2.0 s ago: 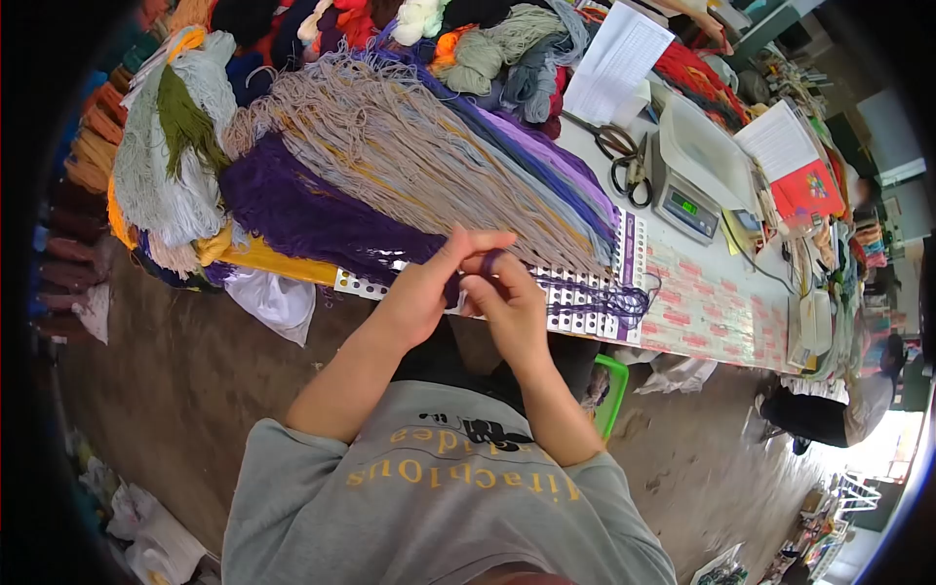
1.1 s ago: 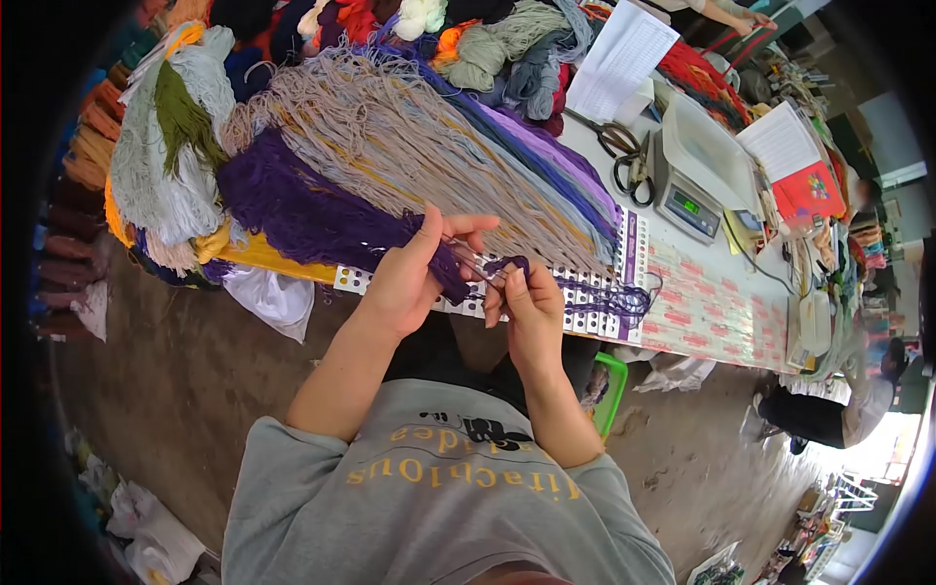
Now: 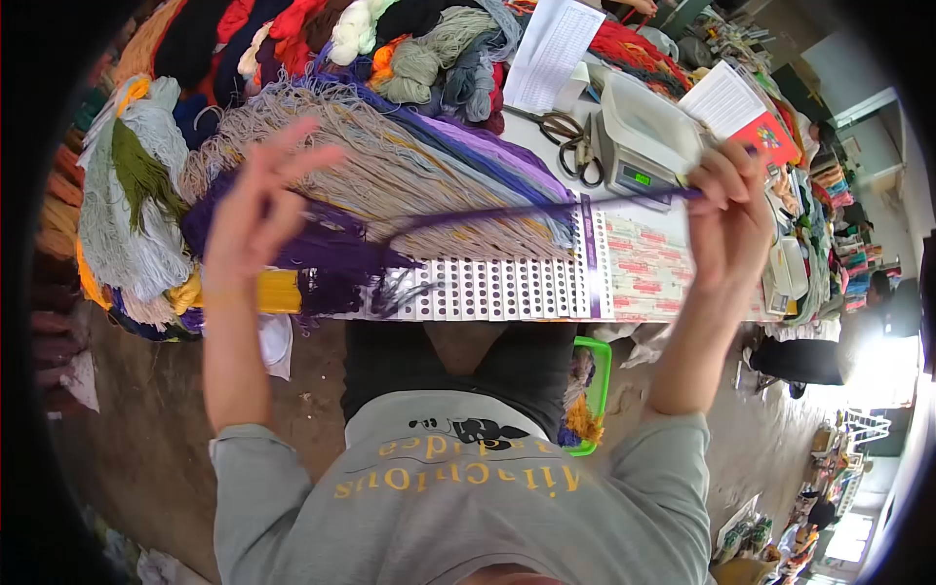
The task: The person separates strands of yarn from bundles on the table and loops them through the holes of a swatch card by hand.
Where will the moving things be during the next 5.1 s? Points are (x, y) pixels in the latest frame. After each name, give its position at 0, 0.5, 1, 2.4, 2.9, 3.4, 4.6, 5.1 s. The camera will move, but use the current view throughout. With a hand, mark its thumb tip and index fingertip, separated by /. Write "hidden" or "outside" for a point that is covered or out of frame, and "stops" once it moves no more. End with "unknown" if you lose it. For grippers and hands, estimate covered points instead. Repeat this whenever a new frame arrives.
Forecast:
dark purple yarn bundle: (314, 256) (192, 224) (277, 257) (266, 244) (277, 247) (240, 255) (275, 253) (240, 222)
small bunch of purple yarn strands: (541, 209) (717, 280) (575, 272) (549, 282) (522, 279) (368, 253) (387, 243) hidden
right hand: (771, 160)/(759, 168) (805, 219)/(792, 216) (452, 266)/(452, 265) (445, 268)/(454, 259) (444, 277)/(446, 262) (453, 270)/(460, 263) (439, 278)/(452, 262) (446, 262)/(451, 256)

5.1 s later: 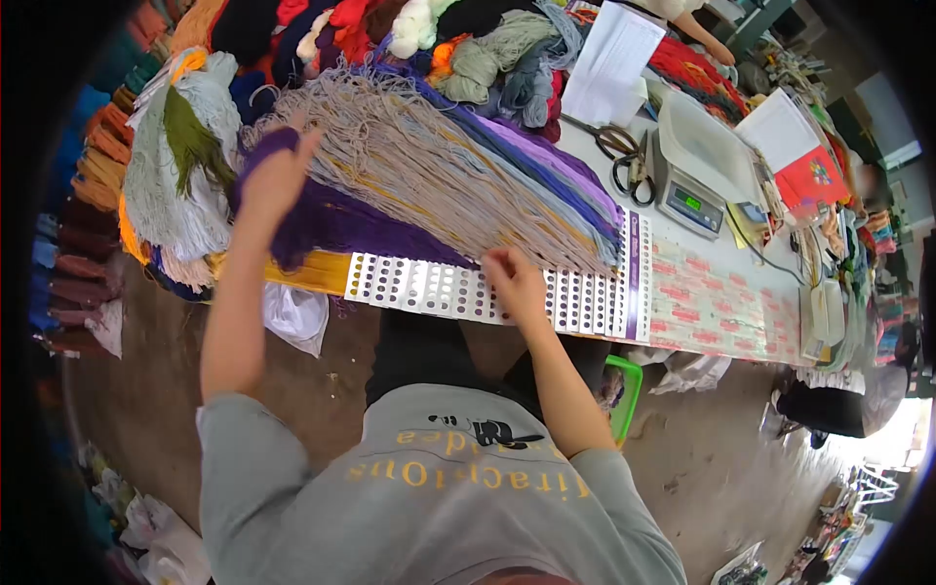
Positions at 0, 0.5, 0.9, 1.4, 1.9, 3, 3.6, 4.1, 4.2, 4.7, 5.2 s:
dark purple yarn bundle: (285, 197) (339, 234) (336, 234) (337, 232) (338, 228) (330, 230) (338, 233) (338, 229) (338, 228) stops
small bunch of purple yarn strands: hidden hidden (498, 268) (495, 272) (498, 271) (505, 256) (514, 251) (511, 254) (512, 252) (502, 253) (498, 252)
left hand: (315, 134)/(301, 110) (479, 221)/(522, 238) (466, 212)/(505, 225) (465, 215)/(504, 232) (465, 217)/(505, 235) (437, 212)/(487, 270) (456, 215)/(515, 235) (450, 213)/(499, 229) (453, 214)/(500, 229) (450, 212)/(498, 228) (445, 209)/(497, 220)
right hand: (487, 262)/(492, 256) (509, 268)/(506, 273) (525, 266)/(514, 283) (529, 269)/(517, 283) (531, 268)/(520, 285) (570, 261)/(550, 276) (509, 269)/(499, 268) (526, 268)/(513, 281) stops

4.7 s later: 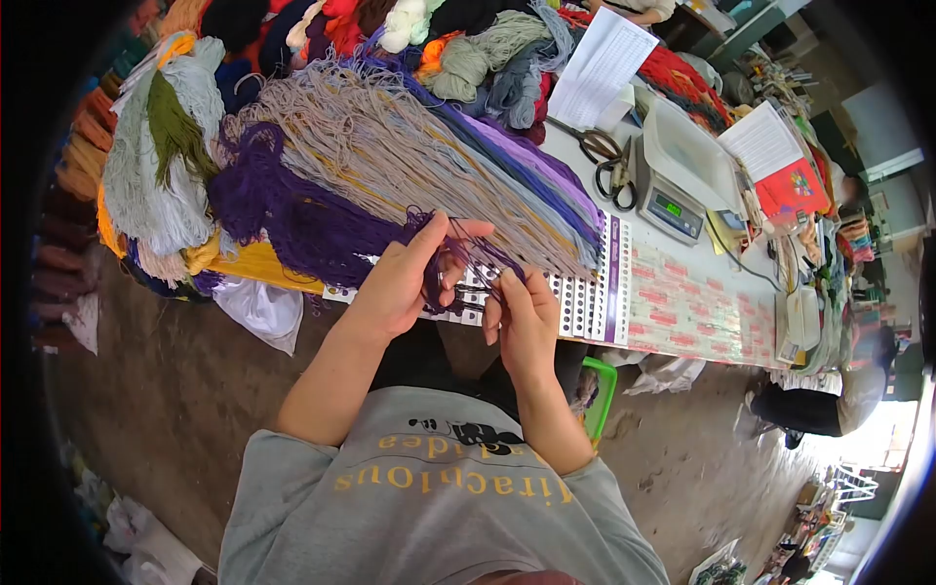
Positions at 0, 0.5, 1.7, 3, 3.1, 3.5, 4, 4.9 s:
dark purple yarn bundle: (319, 227) (315, 224) (253, 172) (298, 221) (302, 219) (298, 217) (298, 213) (302, 220)
small bunch of purple yarn strands: (490, 256) (485, 255) (598, 219) (604, 305) (607, 306) (596, 304) (571, 302) (442, 257)
left hand: (439, 213)/(486, 230) (434, 209)/(486, 223) (137, 125)/(134, 138) (470, 270)/(474, 272) (473, 271)/(474, 278) (458, 254)/(454, 268) (456, 246)/(477, 233) (435, 243)/(429, 233)
right hand: (511, 271)/(498, 287) (506, 272)/(493, 286) (799, 288)/(795, 289) (485, 274)/(488, 267) (486, 271)/(488, 270) (482, 272)/(492, 263) (491, 270)/(496, 259) (490, 277)/(497, 271)

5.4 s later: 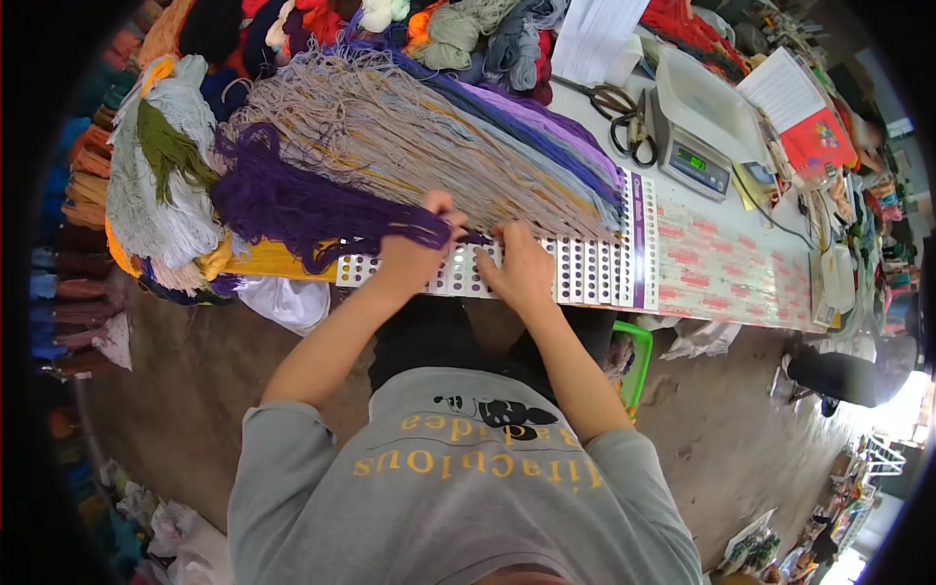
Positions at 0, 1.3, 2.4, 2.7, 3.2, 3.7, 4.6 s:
dark purple yarn bundle: (304, 212) (255, 185) (325, 196) (324, 206) (309, 216) (304, 206) (296, 208)
left hand: (458, 232)/(457, 222) (283, 75)/(324, 72) (459, 139)/(502, 154) (471, 195)/(516, 193) (447, 196)/(510, 218) (417, 182)/(472, 197) (403, 186)/(466, 234)
right hand: (484, 253)/(500, 234) (630, 484)/(483, 433) (604, 549)/(579, 540) (499, 241)/(493, 229) (502, 248)/(492, 251) (520, 243)/(509, 254) (491, 266)/(477, 288)

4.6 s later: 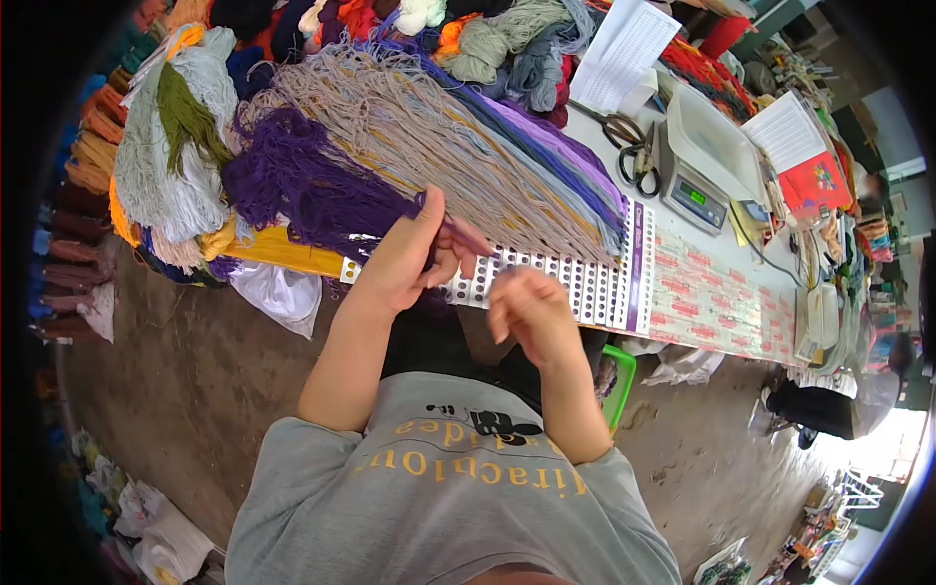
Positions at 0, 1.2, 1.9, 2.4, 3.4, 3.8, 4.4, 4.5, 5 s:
dark purple yarn bundle: (322, 197) (318, 198) (324, 202) (322, 202) (284, 150) (271, 167) (283, 174) (272, 166) (316, 183)
small bunch of purple yarn strands: (490, 263) (490, 246) (481, 247) (494, 241) (613, 226) (628, 275) (608, 179) (604, 191) (744, 284)
left hand: (432, 190)/(485, 244) (441, 195)/(481, 214) (452, 206)/(508, 228) (436, 192)/(499, 216) (133, 109)/(151, 97) (149, 65)/(175, 31) (398, 180)/(394, 202) (365, 172)/(362, 194) (255, 106)/(290, 89)
right hand: (508, 277)/(492, 297) (515, 247)/(501, 264) (463, 253)/(459, 249) (490, 250)/(481, 252) (784, 295)/(775, 297) (770, 249)/(764, 249) (824, 226)/(806, 196) (827, 264)/(827, 244) (832, 291)/(820, 291)

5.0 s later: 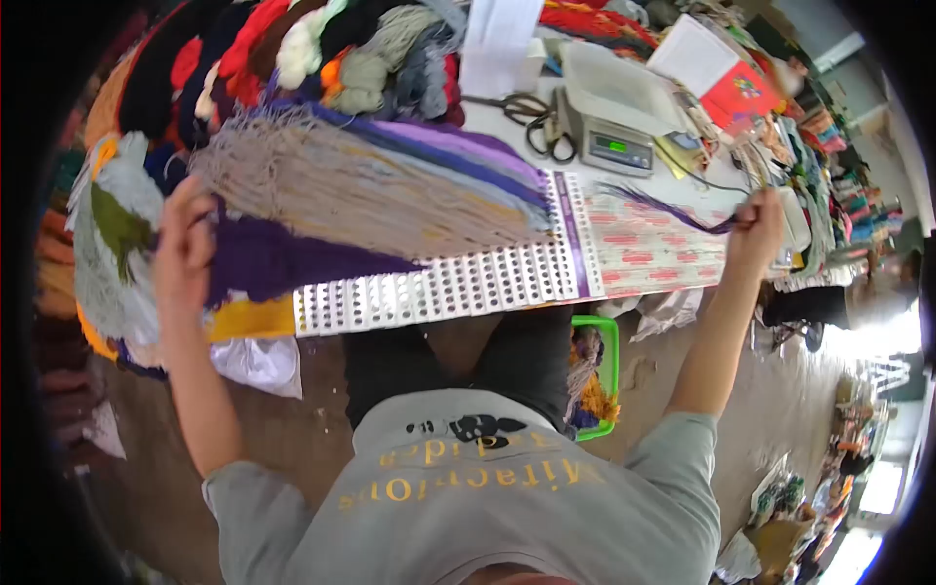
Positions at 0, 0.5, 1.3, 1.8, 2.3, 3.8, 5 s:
dark purple yarn bundle: (241, 256) (248, 266) (248, 259) (248, 253) (259, 254) (258, 261) (265, 251)
small bunch of purple yarn strands: (680, 215) (579, 252) (571, 263) (546, 276) (534, 272) (374, 260) hidden
left hand: (170, 207)/(195, 181) (407, 258)/(430, 276) (408, 257)/(409, 264) (373, 224)/(386, 244) (416, 247)/(418, 258) (418, 271)/(422, 254) (445, 236)/(480, 246)
right hand: (776, 191)/(763, 195) (455, 261)/(455, 261) (448, 265)/(457, 253) (446, 264)/(455, 255) (446, 270)/(448, 260) (440, 272)/(451, 255) (445, 270)/(445, 271)

